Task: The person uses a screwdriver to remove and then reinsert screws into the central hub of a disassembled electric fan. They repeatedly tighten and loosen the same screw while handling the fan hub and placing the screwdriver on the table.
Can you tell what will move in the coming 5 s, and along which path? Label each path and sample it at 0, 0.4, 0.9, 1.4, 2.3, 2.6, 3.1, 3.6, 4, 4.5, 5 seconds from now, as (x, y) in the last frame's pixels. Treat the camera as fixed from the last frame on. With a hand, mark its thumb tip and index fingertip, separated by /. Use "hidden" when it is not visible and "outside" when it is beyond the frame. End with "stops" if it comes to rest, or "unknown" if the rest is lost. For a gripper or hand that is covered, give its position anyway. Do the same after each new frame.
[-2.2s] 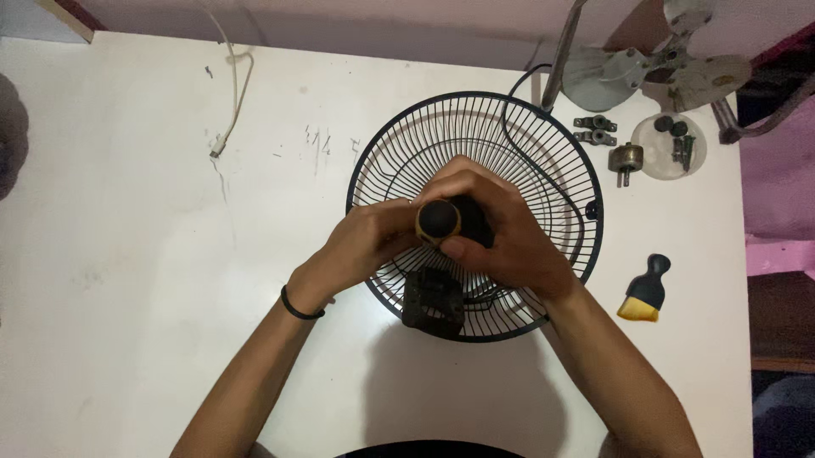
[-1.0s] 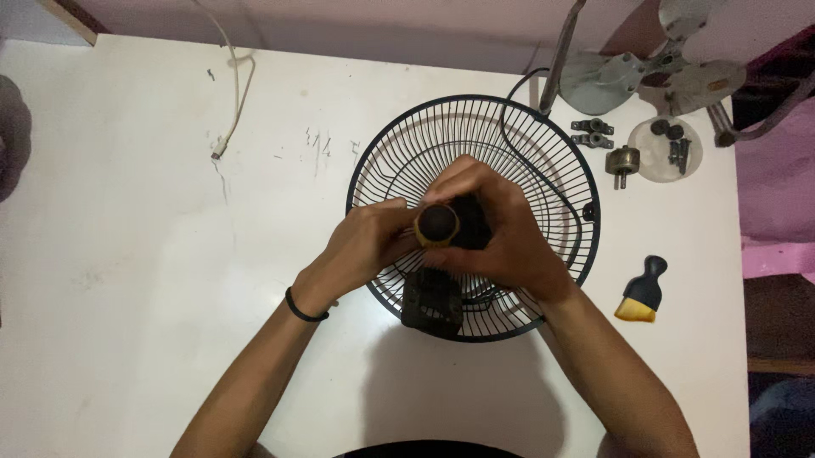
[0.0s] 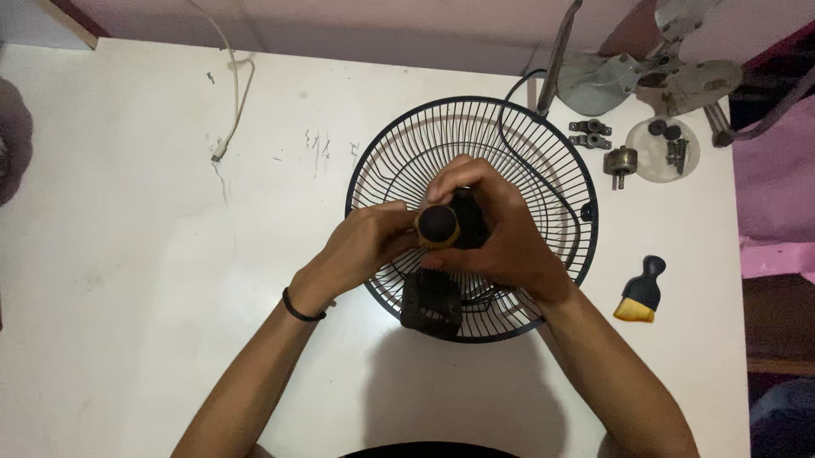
right hand: (421, 270)/(434, 202) (427, 259)/(430, 207) (426, 274)/(432, 196) (428, 254)/(436, 206) (426, 252)/(441, 201) (430, 249)/(434, 204) (424, 255)/(442, 202) (438, 243)/(421, 213) (445, 231)/(420, 208) (422, 264)/(432, 198) (426, 259)/(435, 204)

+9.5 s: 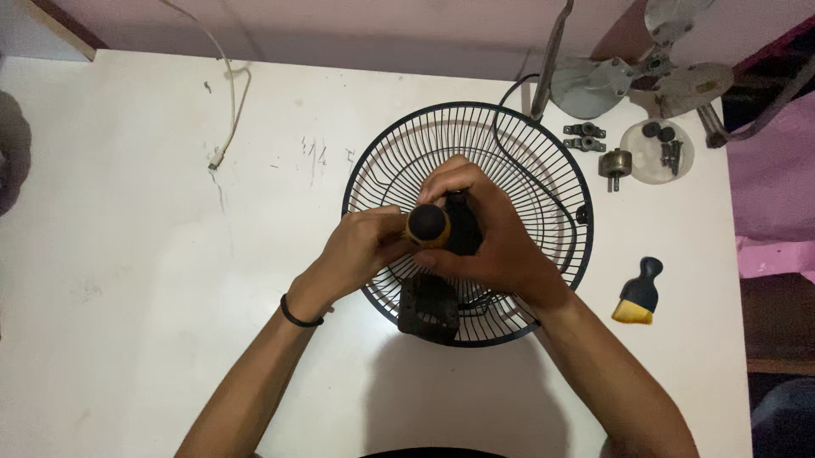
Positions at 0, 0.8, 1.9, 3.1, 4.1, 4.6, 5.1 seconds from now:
right hand: (413, 266)/(427, 203) (424, 258)/(418, 202) (421, 251)/(410, 209) (420, 265)/(424, 195) (411, 264)/(418, 192) (418, 259)/(426, 201) (416, 265)/(419, 199)

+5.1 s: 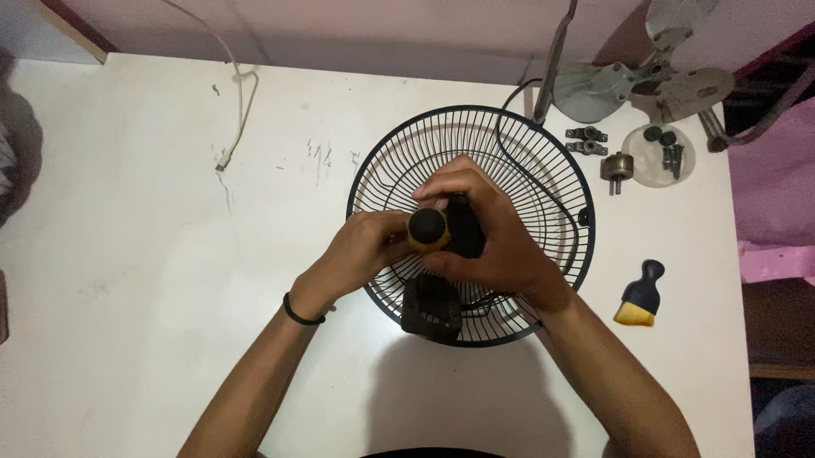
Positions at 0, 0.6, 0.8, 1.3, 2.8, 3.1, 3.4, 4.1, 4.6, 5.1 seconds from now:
right hand: (420, 267)/(424, 202) (426, 257)/(427, 204) (431, 252)/(420, 212) (420, 266)/(426, 202) (419, 271)/(426, 201) (424, 261)/(427, 205) (425, 254)/(418, 205) (423, 259)/(424, 208) (415, 271)/(419, 206) (428, 257)/(419, 212)

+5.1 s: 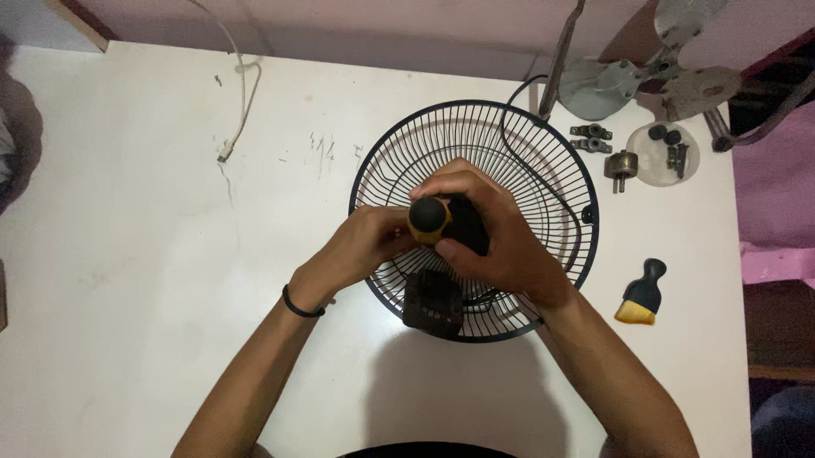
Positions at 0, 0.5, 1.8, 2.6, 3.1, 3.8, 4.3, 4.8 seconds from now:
right hand: (431, 248)/(422, 202) (419, 260)/(424, 198) (426, 254)/(425, 197) (421, 251)/(418, 198) (411, 261)/(416, 196) (416, 263)/(421, 203) (419, 253)/(416, 201) (416, 264)/(418, 201)

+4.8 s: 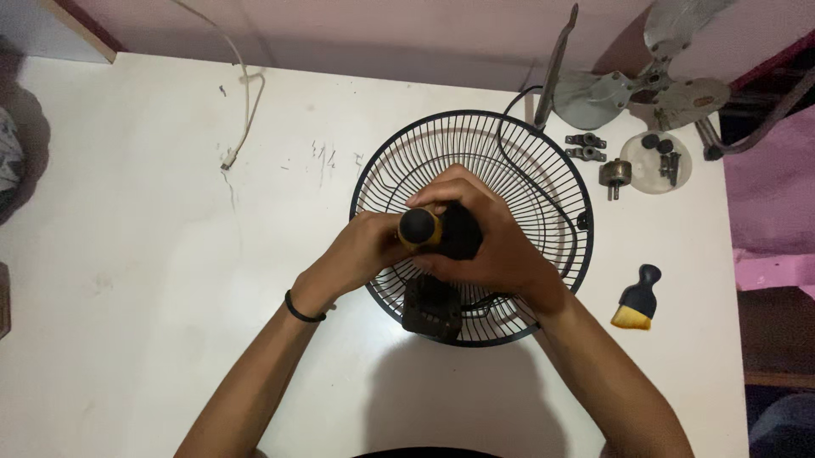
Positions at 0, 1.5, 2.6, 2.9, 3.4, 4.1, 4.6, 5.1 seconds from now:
yellow and black screwdriver: (420, 229) (417, 229) (418, 217) (424, 211) (435, 200) (449, 193) (487, 168) (530, 216)
left hand: (419, 249)/(421, 239) (418, 252)/(421, 240) (412, 246)/(422, 228) (415, 246)/(423, 221) (421, 254)/(426, 236) (428, 252)/(422, 238) (433, 255)/(433, 234) (450, 271)/(455, 233)
right hand: (412, 268)/(415, 207) (409, 267)/(411, 208) (405, 260)/(407, 200) (412, 248)/(416, 194) (417, 232)/(428, 184) (430, 225)/(443, 178) (478, 186)/(485, 132) (500, 248)/(490, 195)

